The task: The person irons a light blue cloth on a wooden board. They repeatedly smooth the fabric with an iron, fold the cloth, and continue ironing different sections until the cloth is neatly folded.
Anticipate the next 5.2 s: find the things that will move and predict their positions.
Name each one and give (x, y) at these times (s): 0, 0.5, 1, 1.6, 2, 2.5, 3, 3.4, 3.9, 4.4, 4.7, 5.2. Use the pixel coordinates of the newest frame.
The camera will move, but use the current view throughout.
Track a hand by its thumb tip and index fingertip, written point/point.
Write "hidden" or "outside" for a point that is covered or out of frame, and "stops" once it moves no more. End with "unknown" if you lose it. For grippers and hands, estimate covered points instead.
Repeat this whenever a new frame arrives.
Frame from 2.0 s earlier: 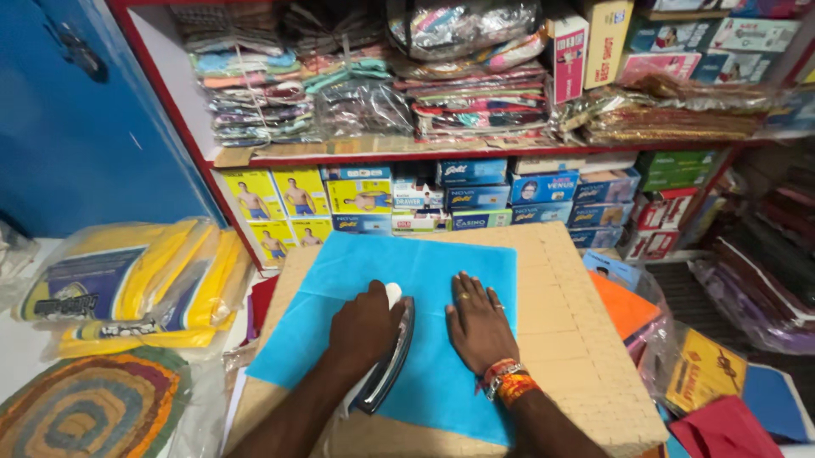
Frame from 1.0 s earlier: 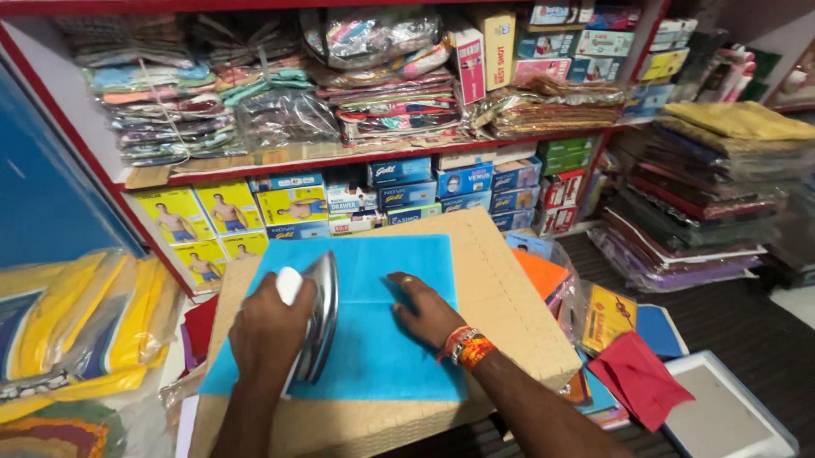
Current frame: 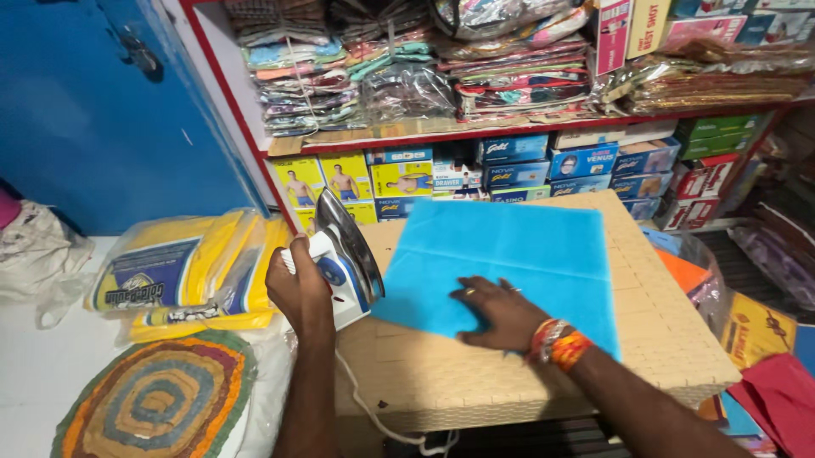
white electric iron: (341, 263) (363, 253) (368, 250) (372, 263) (372, 263) (372, 263) (372, 263) (372, 263) (372, 263) (369, 263) (376, 253) (474, 322)
light blue cloth: (503, 271) (528, 269) (535, 259) (557, 263) (496, 243) (573, 172) (532, 255) (525, 268) (521, 286) stops
left hand: (297, 238)/(307, 248) (315, 234)/(328, 235) (324, 243)/(331, 239) (318, 235)/(309, 252) (520, 281)/(469, 227) (493, 236)/(531, 194) (478, 298)/(504, 284) (465, 314)/(487, 310) (443, 268)/(437, 259) (356, 266)/(349, 258) (373, 224)/(359, 225) (498, 276)/(471, 283)
right hand: (461, 342)/(455, 295) (455, 329)/(455, 303) (473, 313)/(479, 301) (496, 263)/(501, 261) (525, 201)/(525, 205) (666, 205)/(646, 190) (619, 291)/(614, 290) (651, 286)/(694, 280) (494, 308)/(493, 271) (475, 311)/(479, 273) (463, 309)/(473, 273) (524, 286)/(522, 263)

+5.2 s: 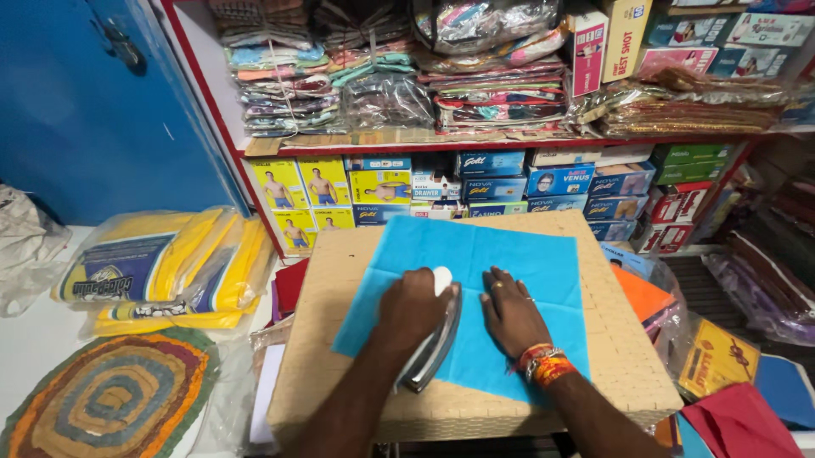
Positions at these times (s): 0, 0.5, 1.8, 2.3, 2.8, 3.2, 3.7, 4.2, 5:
white electric iron: (430, 331) (436, 323) (432, 293) (441, 320) (441, 310) (463, 299) (500, 299) (492, 310) (520, 351)
left hand: (458, 286)/(433, 291) (453, 281)/(432, 284) (452, 249)/(430, 255) (465, 278)/(439, 283) (488, 284)/(461, 283) (509, 285)/(482, 273) (549, 293)/(519, 279) (544, 306)/(512, 292) (574, 356)/(546, 333)
right hand: (487, 297)/(487, 273) (476, 308)/(478, 275) (478, 307)/(488, 271) (484, 302)/(487, 270) (569, 301)/(592, 274) (585, 303)/(619, 287) (594, 300)/(624, 285) (585, 297)/(609, 287) (572, 304)/(591, 282)

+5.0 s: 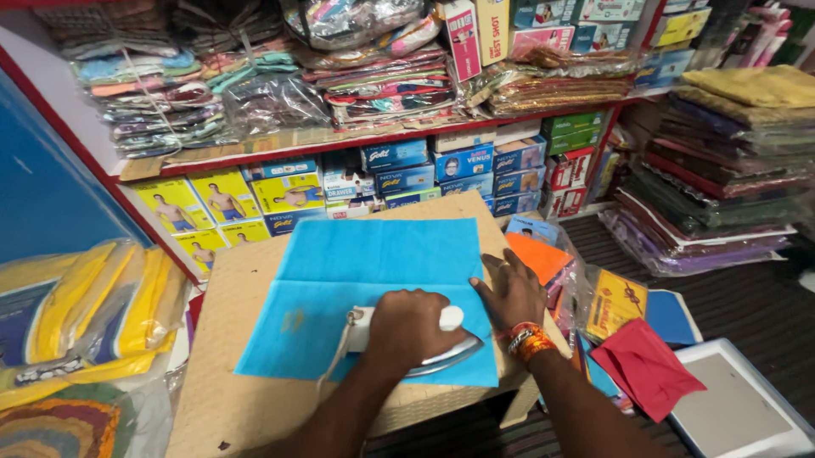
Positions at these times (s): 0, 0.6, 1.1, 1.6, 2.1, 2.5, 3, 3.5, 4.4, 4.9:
white electric iron: (415, 341) (431, 355) (413, 317) (368, 307) (368, 297) (392, 250) (401, 271) (411, 255) (439, 274) (460, 259)
left hand: (467, 334)/(442, 317) (482, 364)/(455, 347) (466, 293)/(433, 285) (395, 272)/(369, 270) (386, 252)/(359, 256) (402, 213)/(382, 212) (413, 232)/(392, 232) (422, 218)/(405, 217) (453, 235)/(429, 233) (473, 223)/(454, 222)
right hand: (472, 283)/(488, 258) (473, 280)/(488, 267) (483, 275)/(482, 256) (470, 278)/(478, 257) (441, 265)/(451, 235) (435, 275)/(452, 244) (442, 272)/(458, 242) (459, 272)/(475, 243) (478, 266)/(483, 241) (501, 276)/(505, 236)

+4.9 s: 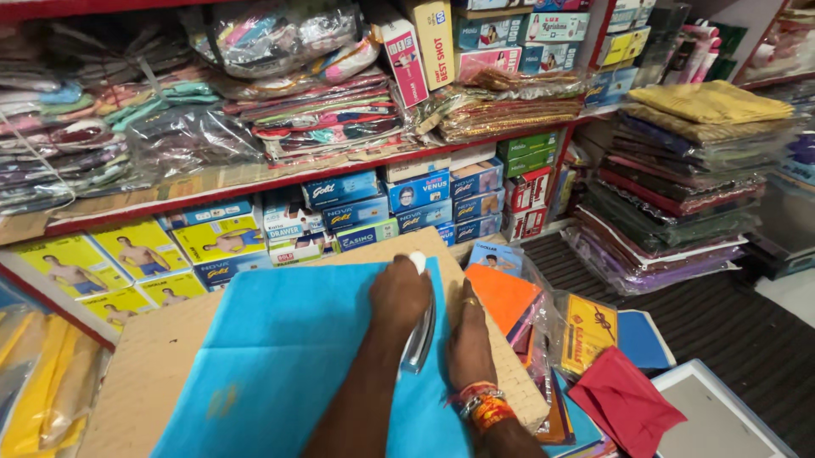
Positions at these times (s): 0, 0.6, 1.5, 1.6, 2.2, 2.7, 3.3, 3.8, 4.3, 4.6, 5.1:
white electric iron: (416, 316) (423, 319) (219, 436) (201, 437) (219, 424) (295, 390) (296, 363) (270, 347) (240, 343) (230, 376) (223, 393)
left hand: (428, 273)/(407, 272) (434, 273)/(408, 271) (223, 367)/(190, 378) (199, 367)/(168, 374) (233, 366)/(202, 370) (315, 338)/(287, 342) (308, 312)/(283, 316) (277, 300)/(252, 304) (244, 294)/(220, 301) (235, 324)/(208, 331) (233, 336)/(205, 342)
right hand: (465, 332)/(466, 284) (466, 331)/(469, 281) (326, 377)/(334, 328) (309, 388)/(321, 337) (331, 382)/(345, 339) (341, 349)/(353, 310) (330, 358)/(340, 315) (324, 362)/(340, 317) stops

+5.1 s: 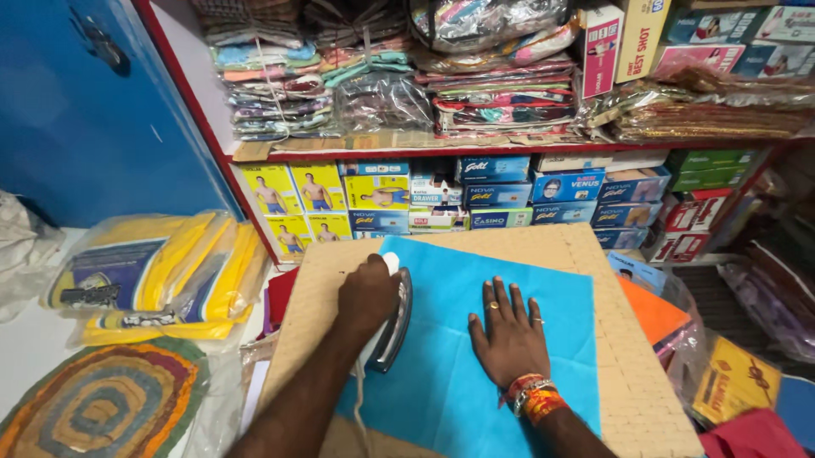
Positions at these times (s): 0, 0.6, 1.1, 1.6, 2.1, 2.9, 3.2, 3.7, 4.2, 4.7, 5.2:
white electric iron: (386, 316) (389, 348) (414, 320) (433, 325) (423, 338) (371, 358) (315, 312) (289, 286) (304, 263) (314, 265) (320, 276)
left hand: (402, 273)/(378, 273) (407, 301)/(384, 297) (433, 287)/(412, 283) (462, 287)/(436, 285) (465, 308)/(433, 306) (406, 316)/(373, 321) (303, 271)/(283, 275) (243, 274)/(249, 275) (265, 263)/(265, 258) (283, 271)/(280, 271) (282, 261)/(249, 269)
right hand: (473, 317)/(491, 281) (475, 318)/(493, 283) (479, 313)/(494, 281) (489, 314)/(492, 280) (496, 328)/(489, 294) (499, 324)/(496, 297) (472, 320)/(476, 292) (440, 357)/(434, 318) (430, 373)/(427, 330) (426, 372)/(420, 326) (448, 380)/(441, 329)

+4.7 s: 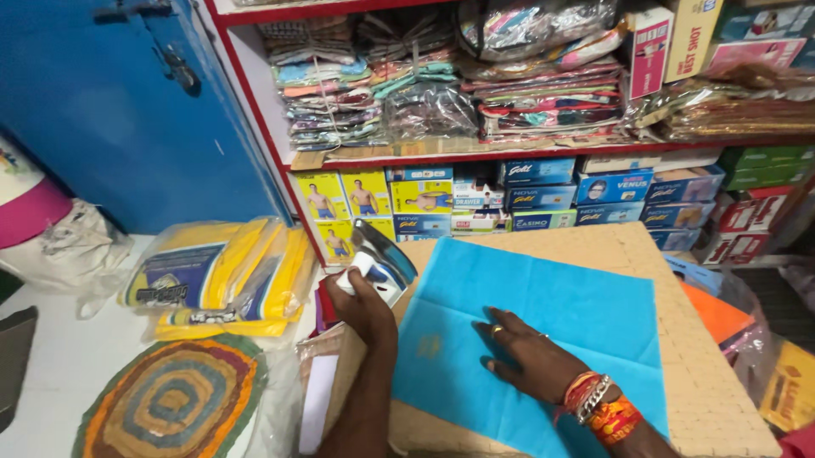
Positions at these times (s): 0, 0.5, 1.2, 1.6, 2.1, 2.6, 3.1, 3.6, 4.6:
white electric iron: (377, 265) (395, 280) stops
light blue cloth: (532, 336) (532, 336) (532, 336) (532, 345) (549, 329) (590, 316) (661, 343) (685, 392) (641, 338)
left hand: (351, 269)/(345, 270) (358, 258)/(328, 266) (509, 391)/(495, 334) (505, 402)/(493, 344) (554, 435)/(531, 320) (506, 307)/(503, 294) (500, 316)/(487, 302) (532, 345)/(511, 286) (509, 284)/(495, 252)
right hand: (487, 367)/(478, 324) (509, 375)/(500, 327) (624, 371)/(646, 342) (608, 352)/(652, 327) (633, 296)/(620, 272) (659, 291)/(666, 261) (741, 272)/(730, 263) (735, 289)/(698, 281) (767, 273)/(749, 261)

